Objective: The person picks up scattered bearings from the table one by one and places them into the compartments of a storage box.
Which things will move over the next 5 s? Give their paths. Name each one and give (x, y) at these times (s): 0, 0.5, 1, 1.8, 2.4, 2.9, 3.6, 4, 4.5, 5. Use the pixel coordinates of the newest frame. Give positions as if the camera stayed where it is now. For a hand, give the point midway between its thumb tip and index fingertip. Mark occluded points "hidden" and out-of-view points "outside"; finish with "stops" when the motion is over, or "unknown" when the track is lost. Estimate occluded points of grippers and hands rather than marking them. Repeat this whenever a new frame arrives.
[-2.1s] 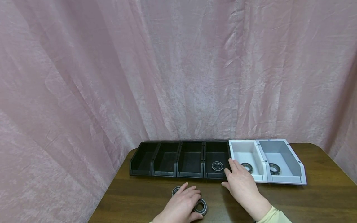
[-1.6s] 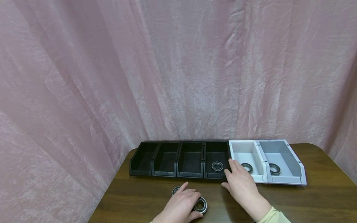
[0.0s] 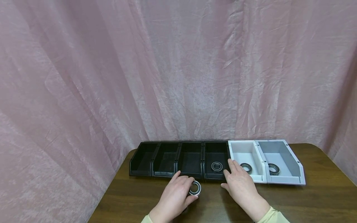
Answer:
steel ball bearing with black seal: (194, 188) (192, 180) (190, 175) (190, 171) (190, 171) (189, 171) (188, 166) (189, 162) stops
left hand: (194, 188) (192, 179) (190, 174) (190, 170) (189, 171) (189, 171) (187, 165) stops

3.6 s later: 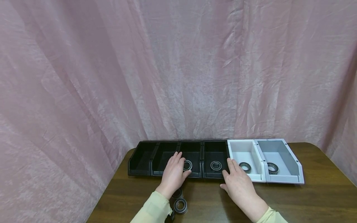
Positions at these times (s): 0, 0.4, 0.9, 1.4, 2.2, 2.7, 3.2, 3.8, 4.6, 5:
left hand: (186, 165) (187, 161) (188, 161) (189, 163) (189, 166) (189, 163) (189, 159) (189, 163) (187, 172) (185, 175)

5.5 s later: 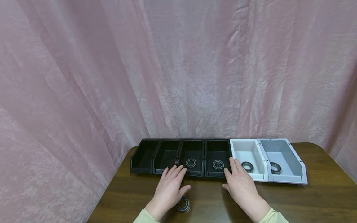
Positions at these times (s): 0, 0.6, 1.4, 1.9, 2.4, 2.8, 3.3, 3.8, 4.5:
left hand: (186, 177) (184, 180) (178, 181) (174, 185) (174, 188) (175, 188) (175, 190) (177, 191) (176, 192)

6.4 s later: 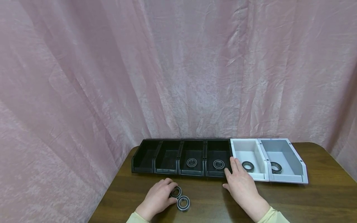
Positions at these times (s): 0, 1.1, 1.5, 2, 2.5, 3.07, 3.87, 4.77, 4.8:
steel ball bearing with black seal: (176, 192) (174, 189) (175, 185) (176, 180) (175, 177) (174, 173) hidden (171, 167) (171, 167)
left hand: (176, 193) (175, 190) (176, 186) (176, 181) (175, 176) (174, 173) unknown

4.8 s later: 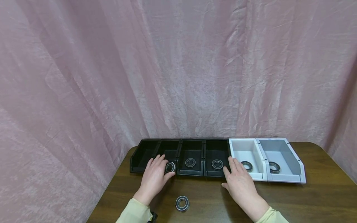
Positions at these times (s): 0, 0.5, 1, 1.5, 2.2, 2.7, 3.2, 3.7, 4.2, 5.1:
steel ball bearing with black seal: (170, 167) (169, 169) (168, 169) (167, 168) (166, 164) (167, 160) (168, 158) (168, 159) (170, 160) (170, 162)
left hand: (169, 167) (168, 168) (168, 169) (167, 168) (166, 164) (166, 160) (168, 158) (168, 158) (169, 160) (169, 162)

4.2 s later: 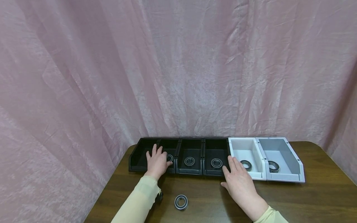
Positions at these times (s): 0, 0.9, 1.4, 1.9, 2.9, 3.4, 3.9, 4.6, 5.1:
left hand: (168, 158) (169, 161) (169, 162) (169, 163) (168, 159) (166, 154) (170, 156) (176, 166) (181, 175)

